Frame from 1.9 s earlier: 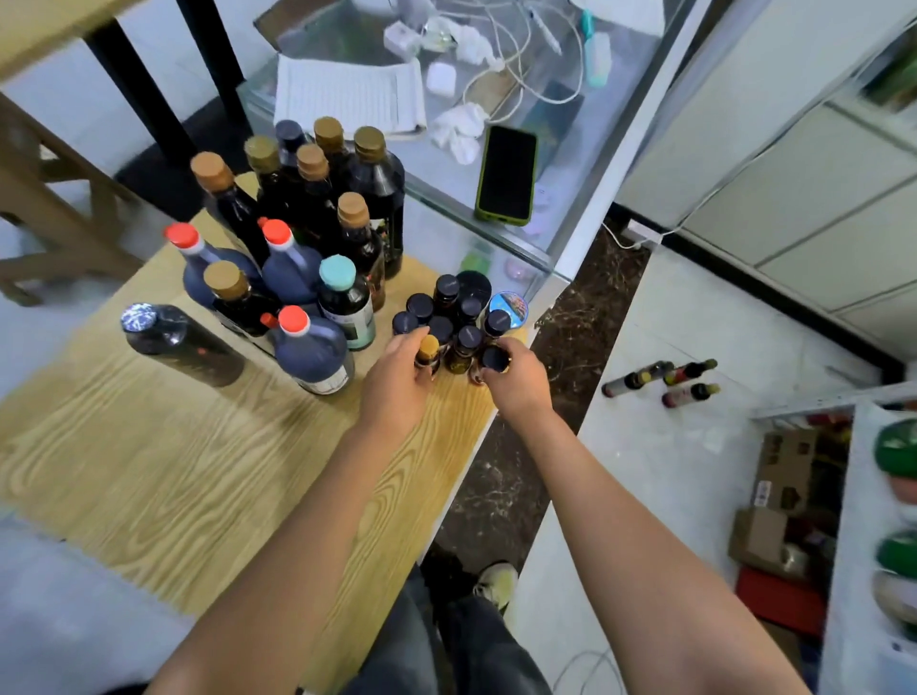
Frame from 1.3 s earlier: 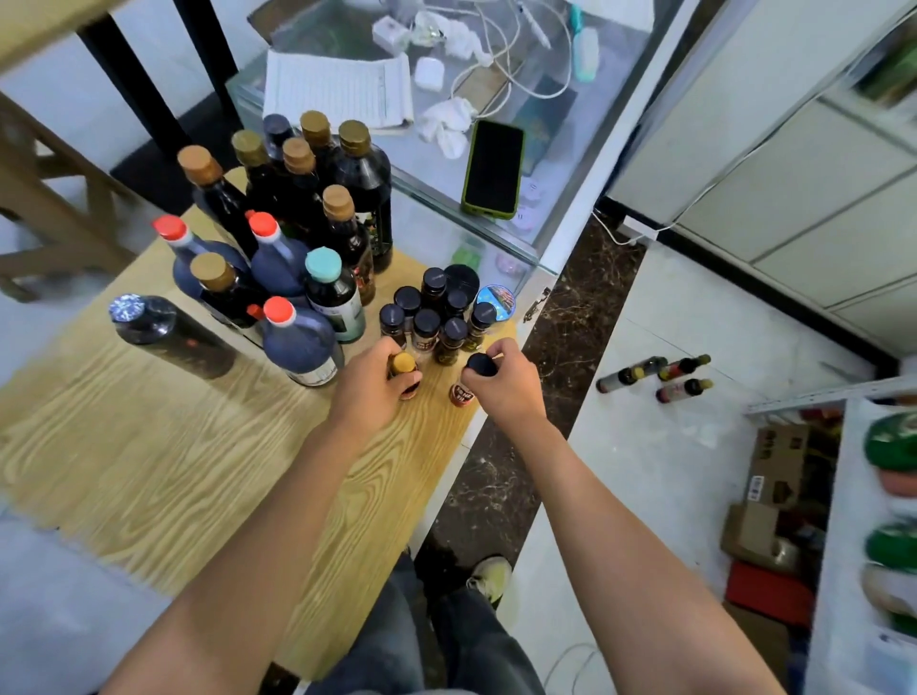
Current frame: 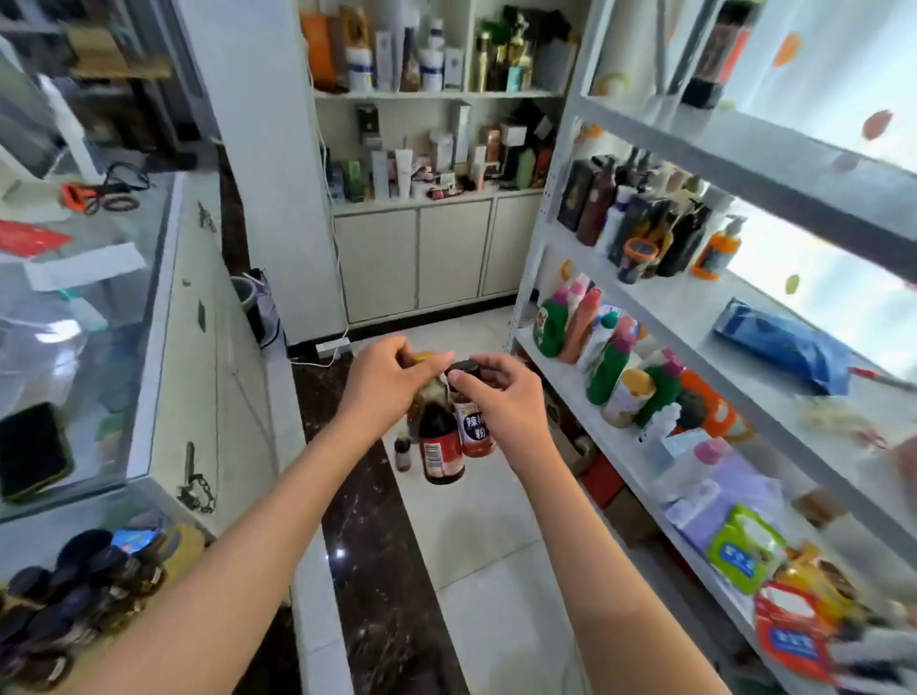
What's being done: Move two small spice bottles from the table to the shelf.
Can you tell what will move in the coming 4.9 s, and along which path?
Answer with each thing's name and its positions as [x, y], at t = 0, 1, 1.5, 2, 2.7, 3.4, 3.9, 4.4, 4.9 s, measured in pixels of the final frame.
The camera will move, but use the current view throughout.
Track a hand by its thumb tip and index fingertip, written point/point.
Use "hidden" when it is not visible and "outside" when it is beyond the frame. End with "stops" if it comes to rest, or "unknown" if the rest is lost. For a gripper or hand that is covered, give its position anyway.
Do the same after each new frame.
gold-capped small sauce bottle: [438, 434] [779, 212] [867, 149] outside outside outside outside outside outside
red chili powder shaker: [471, 413] [825, 213] [900, 141] outside outside outside outside outside outside
left hand: [456, 352]/[410, 373] [845, 136]/[821, 155] [908, 72]/outside outside outside outside outside outside outside
right hand: [454, 379]/[467, 369] [831, 175]/[836, 180] [913, 106]/outside outside outside outside outside outside outside

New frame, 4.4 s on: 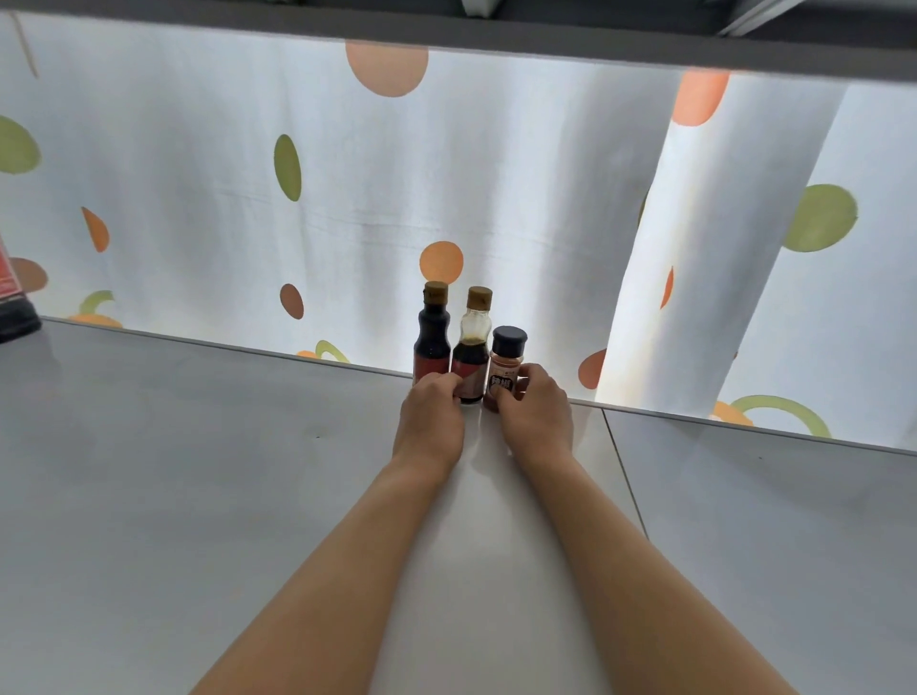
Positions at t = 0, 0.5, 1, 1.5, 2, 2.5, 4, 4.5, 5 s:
left hand: [444, 396]/[460, 395] [441, 396]/[453, 394] [476, 484]/[475, 442] [380, 656]/[377, 559] outside unknown
right hand: [497, 387]/[509, 375] [495, 384]/[507, 369] [521, 469]/[524, 458] [453, 626]/[485, 548] outside unknown

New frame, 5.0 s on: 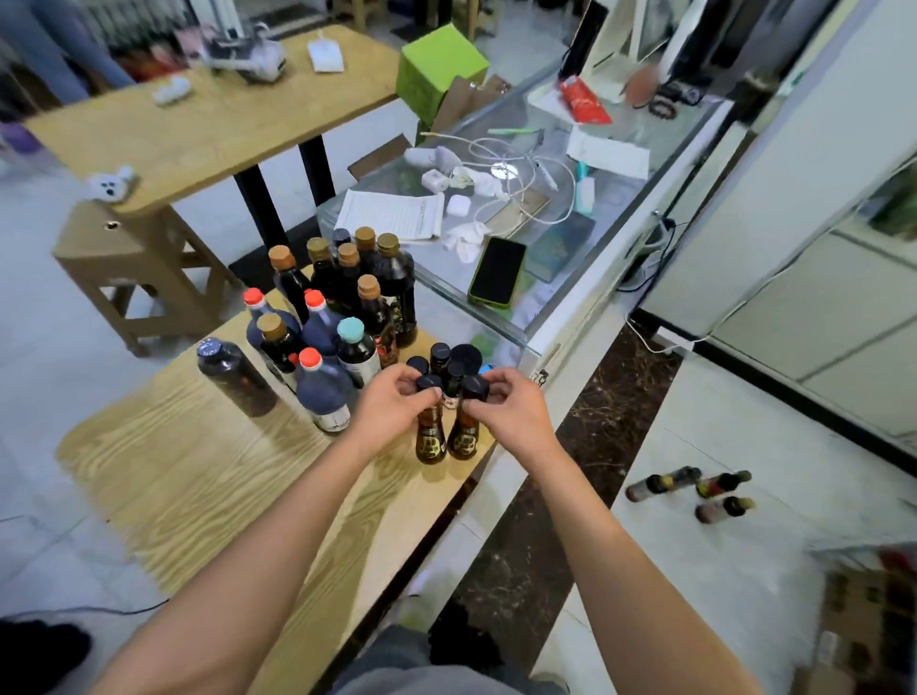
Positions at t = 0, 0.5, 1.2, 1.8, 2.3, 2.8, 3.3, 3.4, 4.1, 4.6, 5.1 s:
black-capped amber oil bottle: [430, 423] [838, 448] hidden hidden hidden hidden hidden hidden hidden hidden hidden
black-capped amber oil bottle: [466, 420] [893, 457] hidden hidden hidden hidden hidden hidden hidden hidden hidden
left hand: [440, 391]/[427, 381] [846, 395]/[832, 371] unknown
right hand: [462, 405]/[476, 382] [862, 415]/[885, 394] unknown

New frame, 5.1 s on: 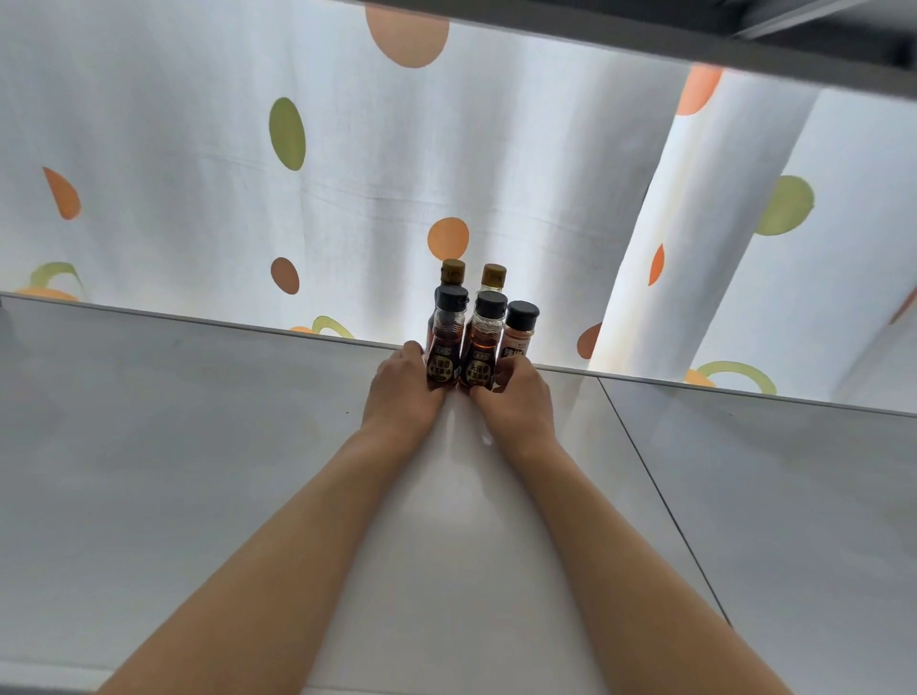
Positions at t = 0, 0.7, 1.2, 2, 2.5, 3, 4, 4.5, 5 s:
black-capped amber oil bottle: [444, 340] [450, 322] stops
left hand: [441, 384]/[420, 360] [434, 434]/[400, 398] [455, 691]/[415, 595] unknown
right hand: [475, 387]/[490, 375] [456, 475]/[476, 430] [507, 657]/[496, 557] unknown

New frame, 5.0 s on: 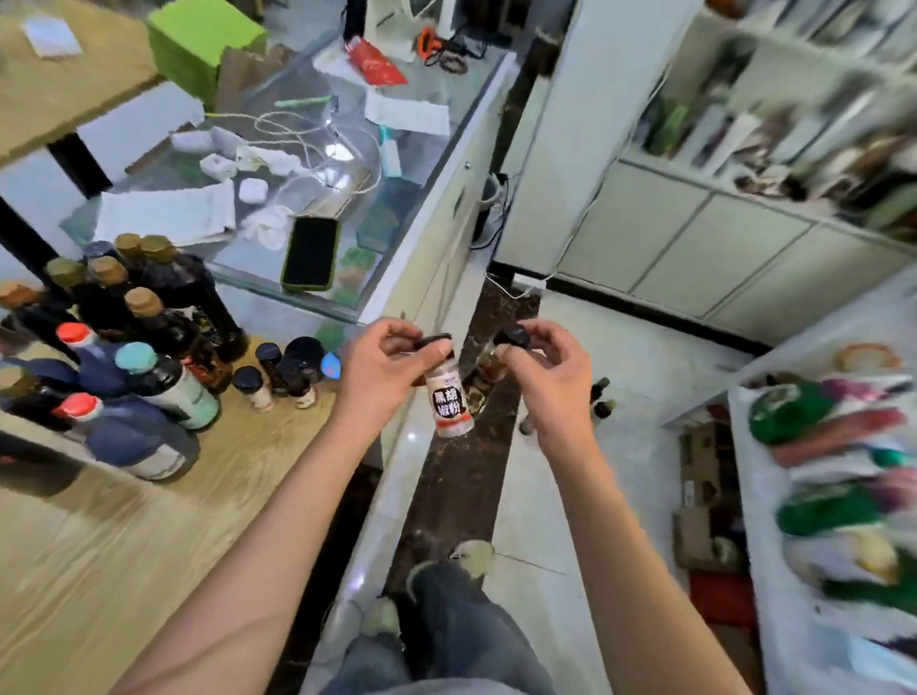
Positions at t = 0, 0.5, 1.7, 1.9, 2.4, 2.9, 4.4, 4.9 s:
black pepper shaker: [446, 388] [916, 430] outside outside outside outside outside outside
black-capped amber oil bottle: [490, 370] outside outside outside outside outside outside outside
left hand: [444, 349]/[422, 338] [915, 375]/[883, 342] outside unknown
right hand: [500, 352]/[512, 329] outside unknown

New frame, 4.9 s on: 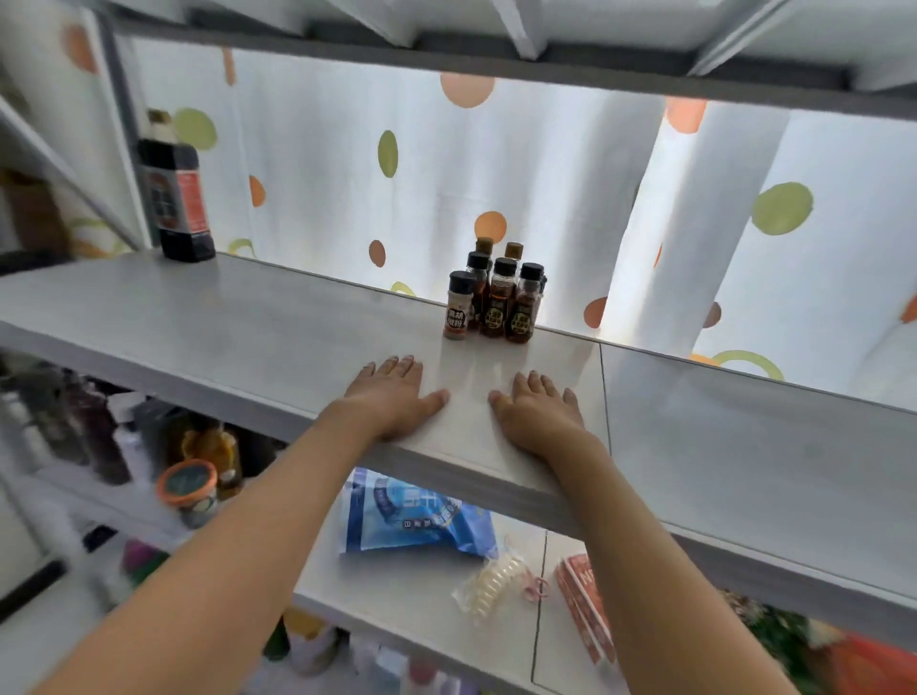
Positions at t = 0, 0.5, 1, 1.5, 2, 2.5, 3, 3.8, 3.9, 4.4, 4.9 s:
left hand: [444, 390]/[417, 355] [426, 497]/[400, 436] outside unknown
right hand: [497, 390]/[522, 370] [483, 470]/[494, 426] outside/[38, 694] unknown

